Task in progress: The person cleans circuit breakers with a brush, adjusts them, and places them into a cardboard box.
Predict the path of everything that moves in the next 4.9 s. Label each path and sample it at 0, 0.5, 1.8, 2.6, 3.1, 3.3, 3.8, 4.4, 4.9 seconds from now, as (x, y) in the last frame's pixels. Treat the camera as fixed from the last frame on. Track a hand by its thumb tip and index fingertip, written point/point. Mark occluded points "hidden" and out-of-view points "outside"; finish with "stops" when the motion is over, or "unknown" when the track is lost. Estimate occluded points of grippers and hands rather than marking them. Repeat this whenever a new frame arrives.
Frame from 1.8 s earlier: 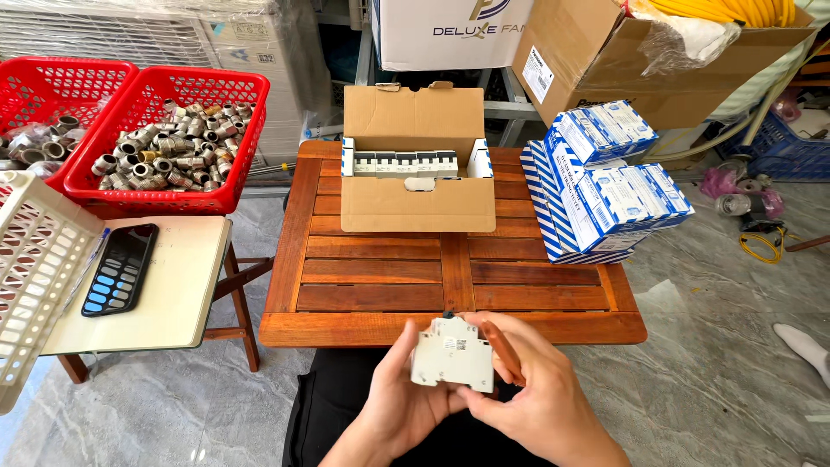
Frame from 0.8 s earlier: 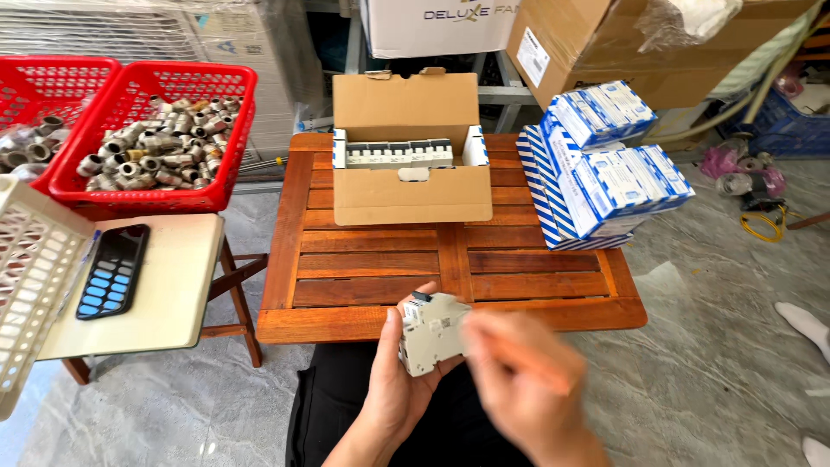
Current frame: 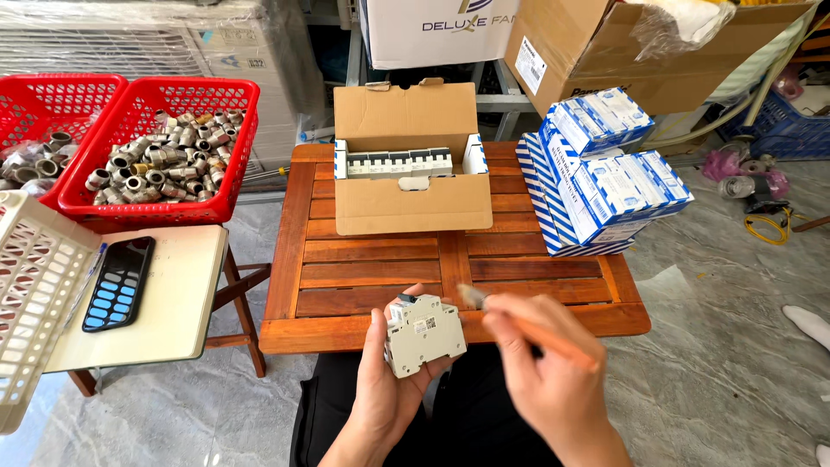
orange-handled brush: (532, 330) (485, 378) (521, 379) (538, 340) (481, 399) (559, 335) (540, 370) (485, 392) (523, 368)
left hand: (377, 308)/(422, 288) (387, 310)/(434, 295) (364, 305)/(421, 286) (382, 311)/(423, 286) (372, 306)/(421, 279) (360, 306)/(411, 279) (366, 302)/(409, 278) (384, 302)/(429, 281) (391, 305)/(441, 292)
right hand: (489, 321)/(483, 312) (449, 378)/(439, 360) (488, 382)/(474, 368) (489, 326)/(482, 316) (445, 381)/(434, 372) (519, 325)/(509, 319) (503, 355)/(490, 347) (465, 383)/(449, 374) (478, 377)/(463, 353)

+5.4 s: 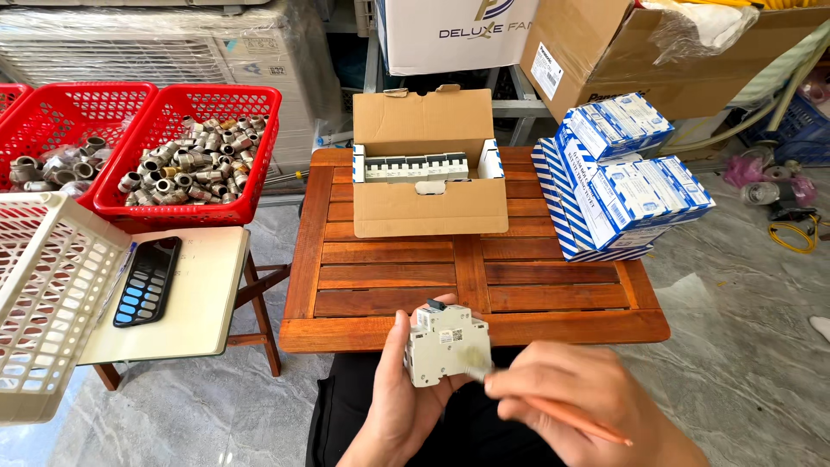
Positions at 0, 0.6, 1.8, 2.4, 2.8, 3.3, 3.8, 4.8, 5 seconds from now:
white circuit breaker: (447, 342) (450, 342) (449, 340) (430, 331) (465, 337) (453, 336) (457, 341) (446, 339) (449, 340)
orange-handled brush: (545, 402) (574, 355) (534, 389) (556, 353) (539, 340) (543, 356) (542, 348) (506, 379) (511, 409)
left hand: (401, 313)/(454, 300) (403, 311)/(456, 300) (406, 317)/(444, 295) (393, 318)/(424, 287) (439, 322)/(457, 307) (413, 314)/(456, 291) (406, 318)/(463, 285) (402, 307)/(463, 287) (399, 306)/(462, 284)
right hand: (507, 402)/(491, 383) (530, 358)/(516, 341) (492, 366)/(481, 355) (519, 348)/(508, 342) (476, 379)/(535, 375) (525, 359)/(503, 372) (513, 337)/(503, 329) (465, 387)/(450, 363) (474, 415)/(457, 391)

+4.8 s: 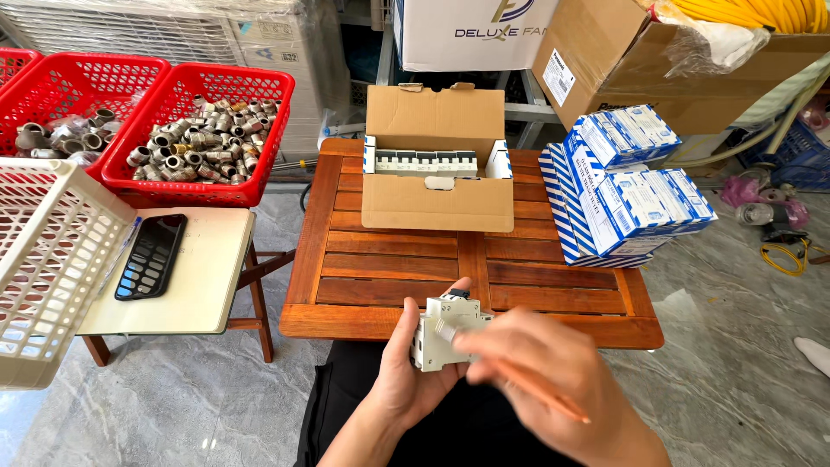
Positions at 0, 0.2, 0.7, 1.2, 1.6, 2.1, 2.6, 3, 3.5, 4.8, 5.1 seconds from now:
white circuit breaker: (449, 332) (451, 333) (450, 331) (447, 336) (459, 338) (449, 335) (434, 326) (447, 322) (464, 325) (495, 152) (493, 162)
orange-handled brush: (511, 371) (515, 400) (558, 366) (568, 365) (558, 379) (543, 390) (567, 362) (547, 350) (533, 337) (513, 123) (497, 135)
left hand: (408, 297)/(467, 283) (405, 296)/(467, 280) (401, 295)/(468, 278) (398, 299)/(464, 280) (423, 315)/(470, 280) (408, 312)/(459, 276) (387, 299)/(447, 273) (405, 298)/(464, 297) (496, 345)/(457, 276) (445, 200)/(444, 178) (429, 199)/(439, 186)
right hand: (470, 376)/(456, 352) (478, 404)/(462, 380) (519, 372)/(495, 346) (528, 370)/(512, 347) (512, 349)/(498, 346) (499, 366)/(488, 359) (535, 350)/(519, 348) (504, 359)/(531, 369) (482, 373)/(536, 372) (507, 161)/(525, 146) (505, 169)/(512, 154)

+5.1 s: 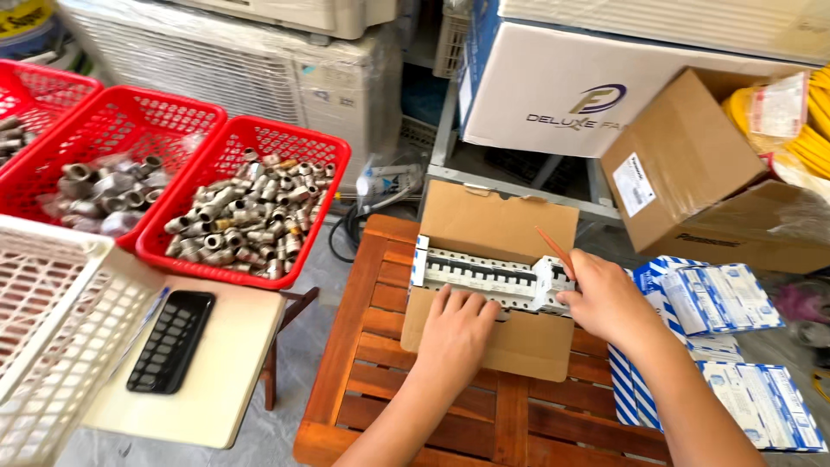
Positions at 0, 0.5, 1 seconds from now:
right hand: (563, 296)/(576, 284) (550, 302)/(577, 289) (536, 312)/(568, 285)

